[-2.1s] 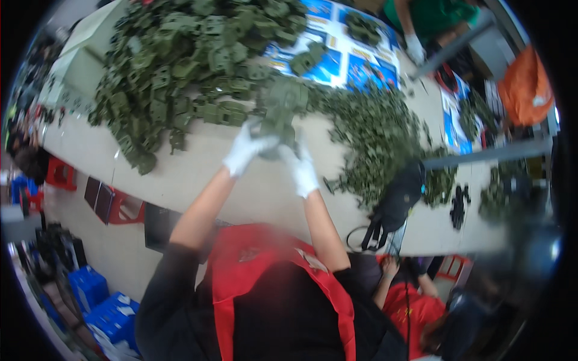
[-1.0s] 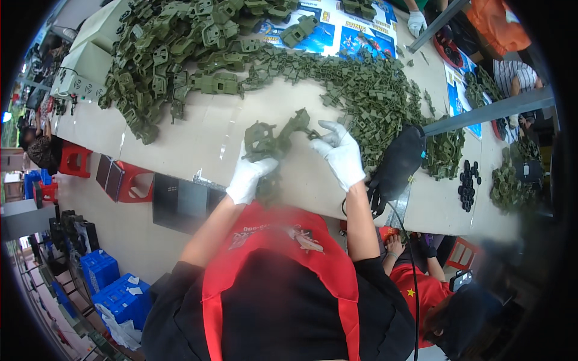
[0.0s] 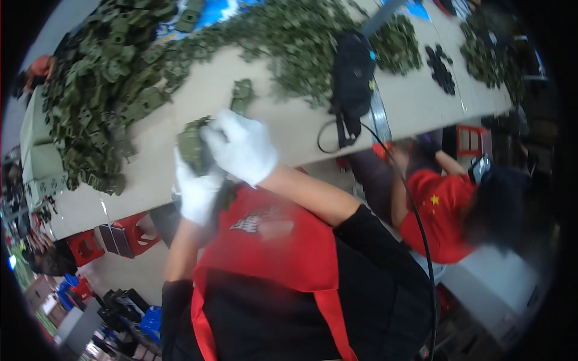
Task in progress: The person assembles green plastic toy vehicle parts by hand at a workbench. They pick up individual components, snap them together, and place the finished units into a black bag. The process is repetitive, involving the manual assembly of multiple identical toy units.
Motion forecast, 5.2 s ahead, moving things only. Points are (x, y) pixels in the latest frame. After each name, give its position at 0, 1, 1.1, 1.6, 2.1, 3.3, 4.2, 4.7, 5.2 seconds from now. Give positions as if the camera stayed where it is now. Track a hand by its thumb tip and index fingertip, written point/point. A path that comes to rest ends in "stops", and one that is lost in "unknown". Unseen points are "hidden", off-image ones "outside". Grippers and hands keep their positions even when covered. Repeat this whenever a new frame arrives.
green toy vehicle chassis: (199, 149) (193, 250) (197, 250) (219, 233) (207, 195) (153, 191) (158, 186) (152, 182) (162, 209)
left hand: (226, 155)/(200, 127) (174, 246)/(179, 240) (180, 245)/(187, 239) (210, 228)/(219, 221) (196, 195)/(207, 183) (156, 194)/(160, 177) (183, 190)/(172, 173) (160, 189)/(148, 179) (156, 204)/(155, 193)
right hand: (210, 129)/(212, 126) (297, 91)/(301, 79) (295, 95)/(297, 85) (283, 121)/(286, 114) (280, 69)/(284, 71) (185, 172)/(187, 163) (194, 181)/(187, 181) (175, 166)/(178, 164) (232, 81)/(234, 71)

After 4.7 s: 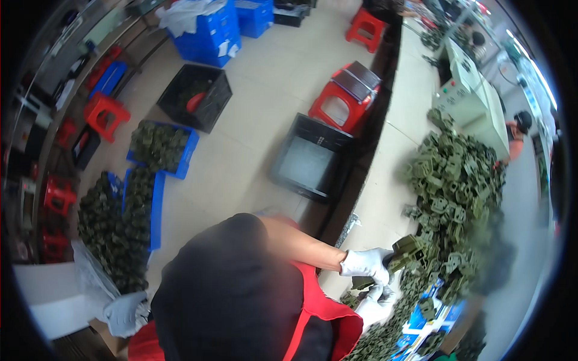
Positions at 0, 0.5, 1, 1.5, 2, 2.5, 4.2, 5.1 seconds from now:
green toy vehicle chassis: (390, 262) (369, 244) (368, 285) (363, 284) (364, 278) (376, 277) (391, 273) (331, 313)
green toy vehicle body shell: (360, 306) (360, 306) (360, 306) (358, 306) (374, 300) (382, 304) (405, 281) (345, 324)
left hand: (385, 282)/(395, 269) (378, 253)/(381, 251) (370, 291)/(375, 282) (372, 286)/(371, 280) (371, 278)/(370, 278) (381, 275)/(380, 278) (399, 271)/(405, 269) (313, 319)/(337, 303)
right hand: (380, 282)/(378, 284) (374, 305)/(378, 307) (358, 330)/(360, 332) (356, 303)/(348, 308) (362, 295)/(369, 301) (377, 307)/(390, 304) (347, 296)/(371, 304) (319, 324)/(346, 318)

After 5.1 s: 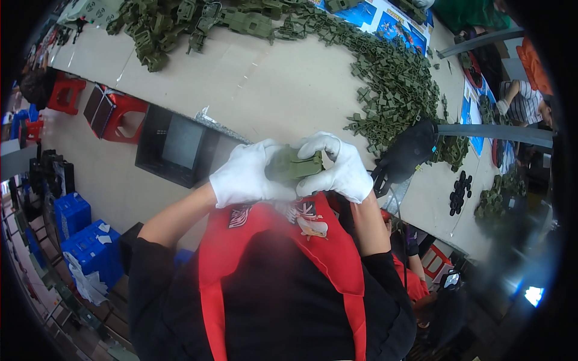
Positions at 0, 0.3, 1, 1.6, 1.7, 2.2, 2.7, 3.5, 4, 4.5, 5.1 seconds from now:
green toy vehicle chassis: (289, 170) (292, 166) (294, 163) (294, 167) (294, 171) (294, 170) (298, 164) (281, 149) (276, 162) (289, 170) (294, 168)
green toy vehicle body shell: (294, 165) (297, 159) (299, 154) (298, 161) (299, 165) (298, 164) (302, 157) (280, 145) (276, 157) (287, 164) (294, 163)
left hand: (291, 199)/(284, 153) (300, 188)/(289, 155) (298, 182)/(285, 154) (301, 192)/(289, 152) (302, 199)/(288, 152) (301, 192)/(288, 156) (300, 182)/(300, 148) (280, 161)/(273, 131) (286, 177)/(275, 139) (289, 179)/(288, 147) (297, 183)/(295, 152)
right hand: (302, 190)/(298, 150) (302, 175)/(300, 135) (302, 171)/(297, 132) (292, 185)/(301, 134) (296, 194)/(302, 139) (300, 182)/(300, 142) (296, 177)/(301, 138) (287, 159)/(291, 135) (278, 172)/(281, 141) (291, 171)/(287, 149) (295, 177)/(296, 144)

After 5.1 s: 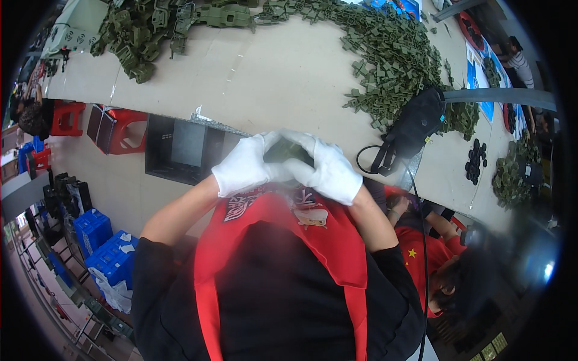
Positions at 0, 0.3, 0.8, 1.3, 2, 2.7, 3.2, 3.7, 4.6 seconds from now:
green toy vehicle chassis: (289, 157) (293, 162) (286, 148) (290, 160) (294, 120) (437, 43) hidden hidden hidden
green toy vehicle body shell: (288, 152) (290, 156) (286, 143) (287, 154) (297, 117) (439, 40) hidden hidden hidden
black waist bag: (415, 125) (415, 125) (415, 125) (415, 125) (415, 125) (418, 119) (420, 125) (322, 239) (167, 286)
left hand: (292, 173)/(289, 140) (291, 172)/(286, 135) (287, 162)/(284, 137) (289, 163)/(292, 135) (297, 133)/(298, 87) (446, 49)/(431, 43) (382, 91)/(376, 88) (376, 172)/(370, 173) (248, 280)/(251, 277)
right hand: (290, 167)/(288, 132) (295, 162)/(285, 139) (288, 150)/(289, 123) (293, 153)/(286, 131) (288, 159)/(302, 129) (417, 124)/(420, 132) (418, 124)/(416, 128) (310, 242)/(321, 239) (164, 282)/(160, 275)

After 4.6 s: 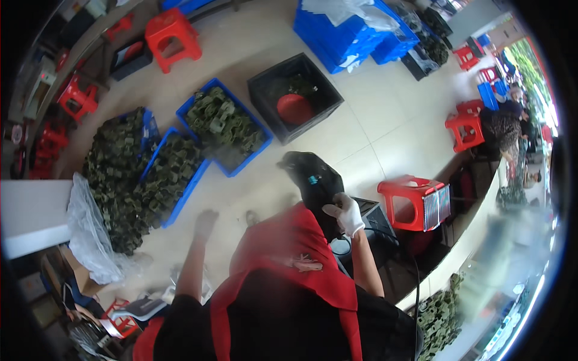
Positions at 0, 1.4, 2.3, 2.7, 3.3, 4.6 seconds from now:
black waist bag: (316, 185) (396, 57) (325, 26) (286, 13) (280, 5) (386, 67)
red plastic stool with floral print: (172, 38) (172, 38) (172, 38) (172, 38) (181, 36) (227, 15)
left hand: (223, 218)/(221, 215) (408, 62)/(401, 60) (323, 21)/(323, 24) (296, 3)/(298, 5) outside (390, 59)/(394, 62)
right hand: (326, 210)/(333, 202) (409, 62)/(406, 61) outside (206, 13)/(210, 15) (189, 12)/(189, 22) outside

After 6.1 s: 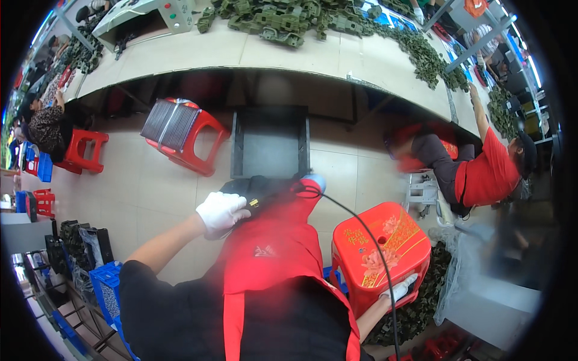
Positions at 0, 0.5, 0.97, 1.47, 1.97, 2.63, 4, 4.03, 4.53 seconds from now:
black waist bag: (253, 199) (281, 188) (326, 152) (447, 90) (460, 95) (456, 100) (445, 78) stops
red plastic stool with floral print: (381, 255) (377, 225) (372, 185) (364, 178) (385, 177) (385, 177) hidden hidden hidden
left hand: (246, 215)/(236, 209) (269, 197)/(259, 192) (317, 135)/(313, 124) (431, 79)/(436, 72) (449, 89)/(451, 93) (458, 100)/(457, 101) (430, 65)/(429, 63) (429, 65)/(428, 64) (400, 49)/(398, 41)
right hand: (416, 275)/(412, 271) (411, 239)/(406, 239) (398, 215)/(391, 204) (370, 188)/(384, 208) (402, 131)/(404, 130) (450, 111)/(452, 114) (437, 47)/(441, 51) (440, 51)/(443, 56) (420, 42)/(418, 48)

